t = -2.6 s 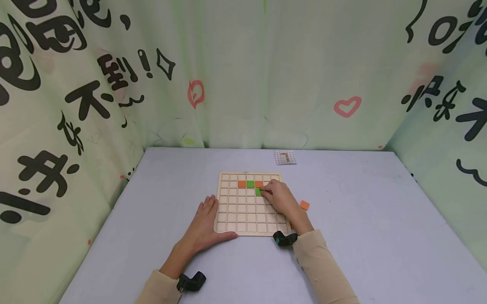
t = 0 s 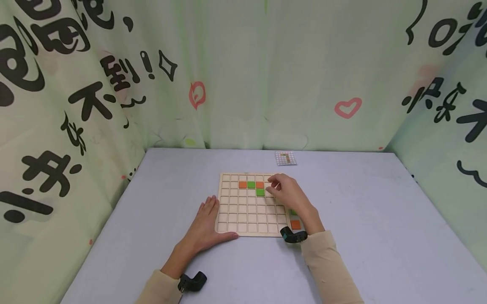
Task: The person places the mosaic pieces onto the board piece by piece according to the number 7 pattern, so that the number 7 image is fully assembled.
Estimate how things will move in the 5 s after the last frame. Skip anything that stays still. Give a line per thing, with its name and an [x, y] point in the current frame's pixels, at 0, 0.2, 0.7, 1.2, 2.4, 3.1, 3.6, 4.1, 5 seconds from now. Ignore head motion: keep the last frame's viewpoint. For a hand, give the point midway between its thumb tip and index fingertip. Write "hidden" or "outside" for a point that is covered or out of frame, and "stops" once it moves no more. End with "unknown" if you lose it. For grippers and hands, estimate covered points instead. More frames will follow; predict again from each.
right hand: [273, 184] [274, 184] [278, 186] [282, 187] [291, 188] [294, 191] [298, 193] [302, 197] [309, 204]

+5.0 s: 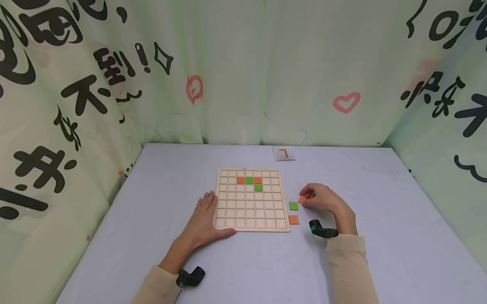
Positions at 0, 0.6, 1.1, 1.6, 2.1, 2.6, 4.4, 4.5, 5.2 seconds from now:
orange square mosaic tile: [303, 200] [302, 198] [301, 194] [298, 190] [292, 188] [285, 188] hidden [262, 193] [259, 196]
right hand: [307, 200] [307, 199] [306, 194] [303, 189] [297, 187] [291, 187] unknown

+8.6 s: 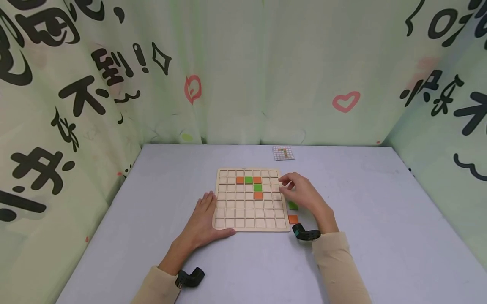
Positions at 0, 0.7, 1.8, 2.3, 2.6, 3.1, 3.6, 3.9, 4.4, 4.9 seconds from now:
green square mosaic tile: [293, 206] [293, 206] [292, 205] [293, 201] [293, 200] [292, 199] [292, 200] [291, 198] [289, 195] [287, 193]
right hand: [286, 184] [291, 188] [295, 200] [296, 200] [296, 200] [297, 199] [297, 198] [298, 197] [296, 193] [295, 191]

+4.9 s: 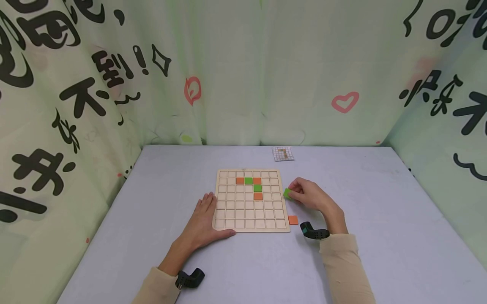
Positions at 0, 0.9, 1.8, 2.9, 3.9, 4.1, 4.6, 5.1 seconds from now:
green square mosaic tile: [287, 193] [279, 195] [271, 198] [262, 202] [259, 205] stops
right hand: [294, 191] [287, 193] [278, 196] [270, 199] [266, 201] stops

